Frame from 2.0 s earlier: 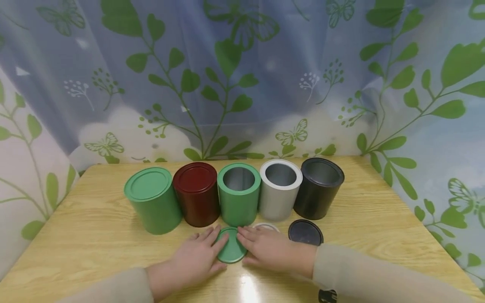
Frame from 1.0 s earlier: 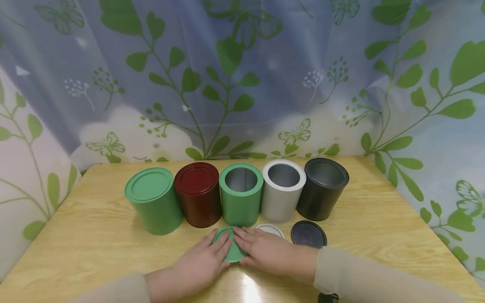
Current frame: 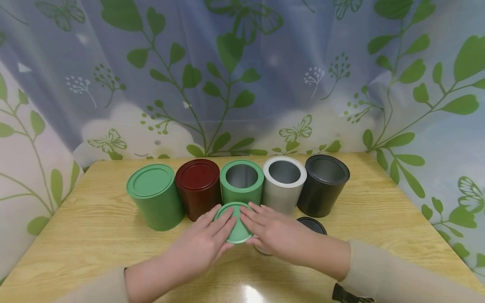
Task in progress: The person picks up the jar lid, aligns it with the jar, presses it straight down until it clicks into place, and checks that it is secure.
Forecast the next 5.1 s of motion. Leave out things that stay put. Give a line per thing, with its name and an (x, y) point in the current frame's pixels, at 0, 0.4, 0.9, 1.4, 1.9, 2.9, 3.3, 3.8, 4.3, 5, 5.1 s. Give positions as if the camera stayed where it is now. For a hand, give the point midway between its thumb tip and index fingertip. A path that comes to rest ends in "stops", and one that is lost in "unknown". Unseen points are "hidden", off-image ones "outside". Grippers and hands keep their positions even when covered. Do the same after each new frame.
green round lid: (235, 222) (238, 211) (241, 196) (241, 185) (242, 176) stops
left hand: (236, 226) (239, 216) (240, 202) (240, 190) (242, 181) (242, 179) (244, 178) (242, 187) (243, 176) (242, 180) (242, 184)
right hand: (244, 225) (248, 216) (249, 201) (248, 189) (249, 180) (247, 178) stops

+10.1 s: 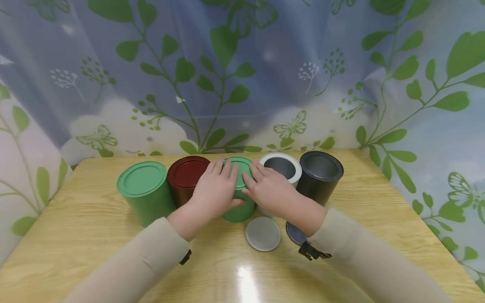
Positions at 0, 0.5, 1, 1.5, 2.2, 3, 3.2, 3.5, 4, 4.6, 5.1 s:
white round lid: (263, 234) (263, 234) (263, 234) (263, 234) (263, 234) (261, 234) (261, 233) (263, 226) (272, 210) (278, 193) (281, 179)
left hand: (241, 183) (242, 189) (246, 213) (250, 231) (253, 235) (259, 235) (259, 233) (261, 227) (269, 212) (274, 197) (279, 183)
right hand: (243, 181) (246, 185) (260, 208) (266, 225) (266, 233) (264, 232) (265, 232) (269, 227) (276, 212) (283, 197) (285, 183)

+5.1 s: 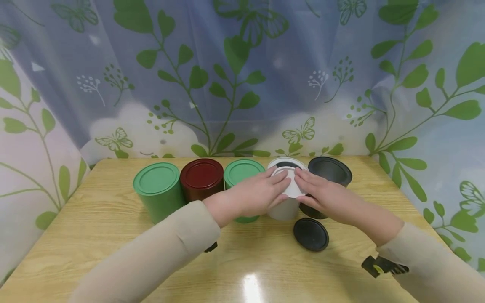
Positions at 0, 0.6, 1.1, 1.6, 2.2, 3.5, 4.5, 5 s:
white round lid: (289, 182) (288, 172) stops
left hand: (287, 187) (287, 175) unknown
right hand: (294, 186) (292, 174) (290, 174) (290, 173) (289, 173) (291, 174) (290, 180) (290, 182)

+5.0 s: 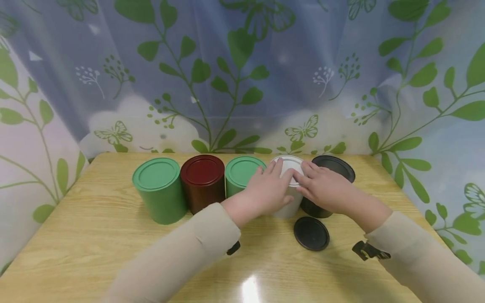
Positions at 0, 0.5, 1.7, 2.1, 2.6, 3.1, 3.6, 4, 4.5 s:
left hand: (290, 182) (288, 182) (283, 179) (289, 192) (280, 184) (288, 214) (302, 243) (303, 247) (307, 245)
right hand: (293, 180) (288, 177) (291, 177) (291, 177) (293, 179) (299, 192) (305, 225) (307, 234) (306, 236)

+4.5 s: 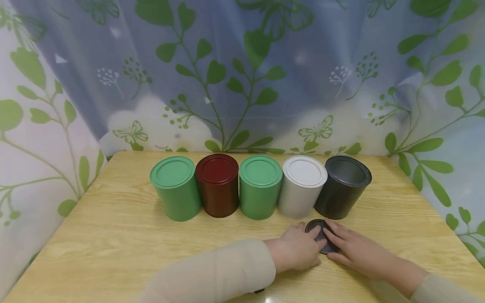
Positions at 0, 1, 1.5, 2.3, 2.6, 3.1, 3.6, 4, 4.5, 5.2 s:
black round lid: (323, 236) (335, 224) (346, 204) (350, 172) (348, 170) (349, 171) (348, 170) (346, 169) (345, 170) (343, 170)
left hand: (321, 247) (330, 229) (339, 208) (348, 180) (346, 177) (348, 178) (352, 177) (351, 177) (344, 189) (341, 185)
right hand: (321, 238) (334, 229) (346, 211) (352, 178) (349, 175) (348, 174) stops

